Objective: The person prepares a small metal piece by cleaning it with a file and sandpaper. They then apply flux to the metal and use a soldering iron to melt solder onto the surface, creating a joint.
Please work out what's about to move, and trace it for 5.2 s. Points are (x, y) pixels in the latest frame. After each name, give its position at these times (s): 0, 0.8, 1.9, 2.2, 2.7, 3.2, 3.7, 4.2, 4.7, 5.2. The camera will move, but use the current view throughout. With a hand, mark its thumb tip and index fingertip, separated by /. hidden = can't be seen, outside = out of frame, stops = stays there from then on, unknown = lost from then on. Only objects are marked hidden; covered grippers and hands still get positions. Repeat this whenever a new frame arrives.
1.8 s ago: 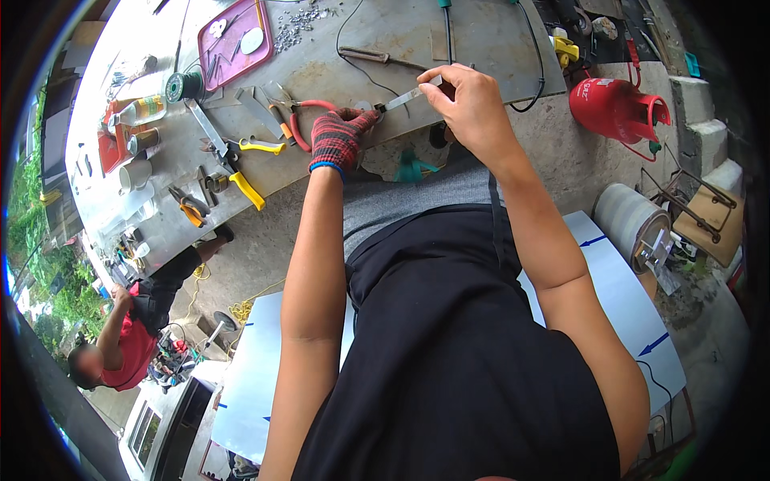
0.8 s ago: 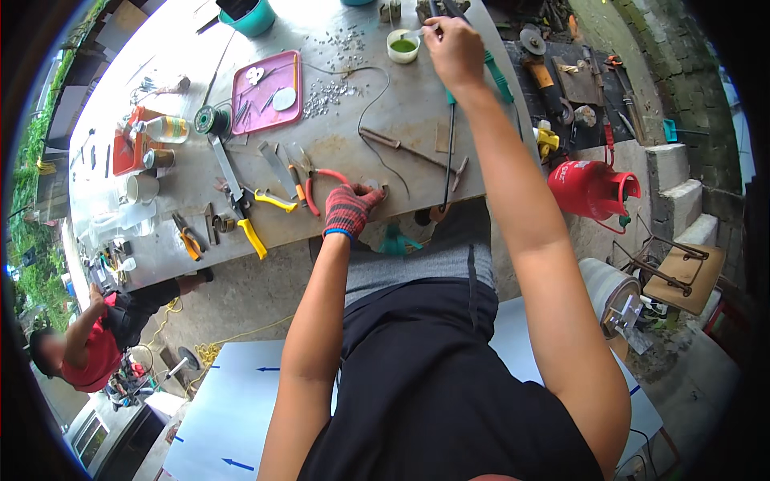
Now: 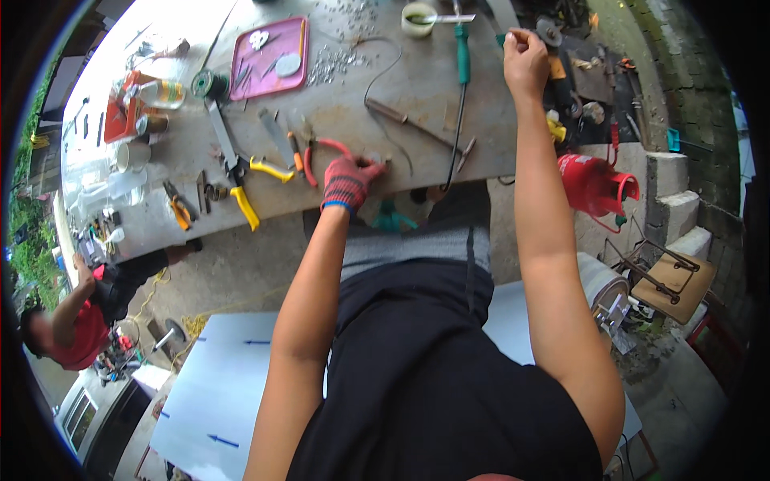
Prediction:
right hand: (507, 35)/(510, 33) (510, 53)/(530, 45) (515, 73)/(521, 68) (500, 105)/(501, 102) (402, 167)/(400, 158) (402, 164)/(400, 157) (402, 164)/(399, 157) (400, 163)/(398, 158) (423, 151)/(420, 143) (460, 58)/(477, 49)

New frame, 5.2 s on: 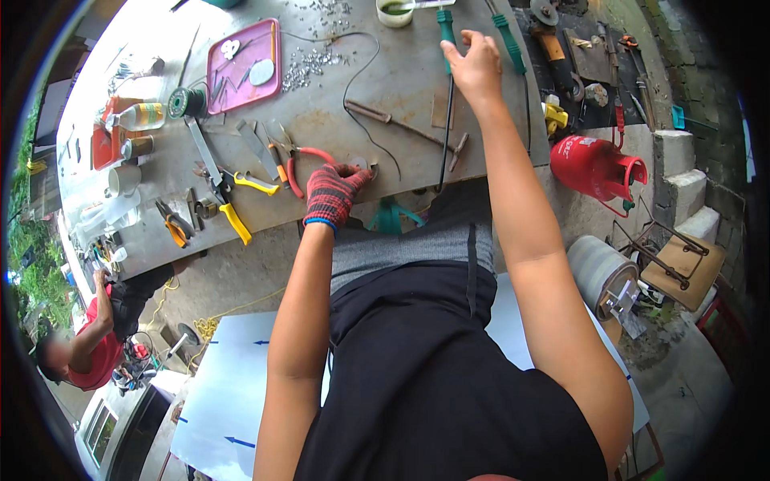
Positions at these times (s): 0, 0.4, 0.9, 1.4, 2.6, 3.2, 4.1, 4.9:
green-handled soldering iron: (445, 20) (475, 20) (447, 248) (434, 254) (421, 240) (415, 235) (422, 231) (424, 229)
left hand: (370, 173)/(357, 175) (373, 167)/(360, 166) (373, 166)/(363, 161) (369, 165)/(360, 159) (383, 168)/(373, 168) (383, 169)/(372, 168) (375, 170)/(365, 170) (375, 170)/(364, 169)
right hand: (448, 44)/(467, 33) (471, 40)/(482, 35) (464, 248)/(468, 226) (442, 260)/(446, 244) (461, 262)/(461, 245) (456, 260)/(458, 243) (449, 261)/(450, 240) (447, 260)/(452, 235)

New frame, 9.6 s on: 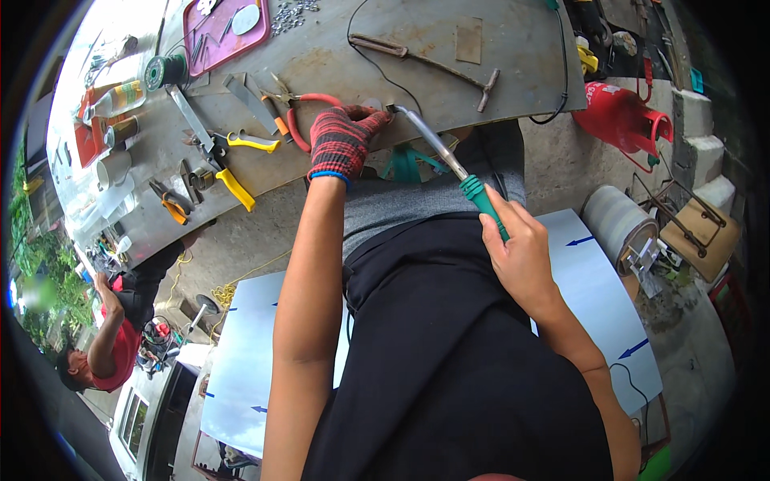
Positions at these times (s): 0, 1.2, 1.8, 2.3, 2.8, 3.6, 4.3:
green-handled soldering iron: (467, 180) (484, 177) (557, 147) outside outside outside outside
right hand: (485, 219)/(489, 187) (486, 211)/(489, 179) (555, 182)/(552, 157) (556, 24)/(567, 11) outside (445, 78)/(446, 71) (402, 106)/(401, 98)

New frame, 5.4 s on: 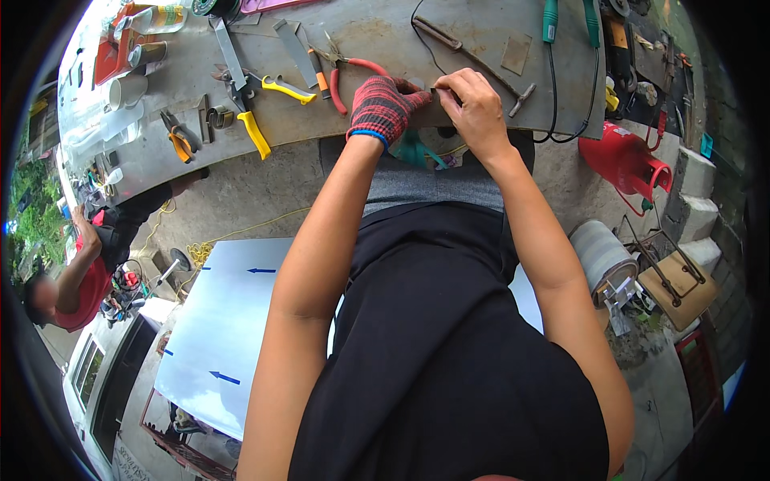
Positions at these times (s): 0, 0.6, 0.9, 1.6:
small sheet-metal workpiece: (426, 90) (421, 96) (421, 100) (442, 129)
left hand: (434, 99)/(415, 95) (416, 97)/(405, 93) (401, 99)/(387, 87) (424, 122)/(424, 106)

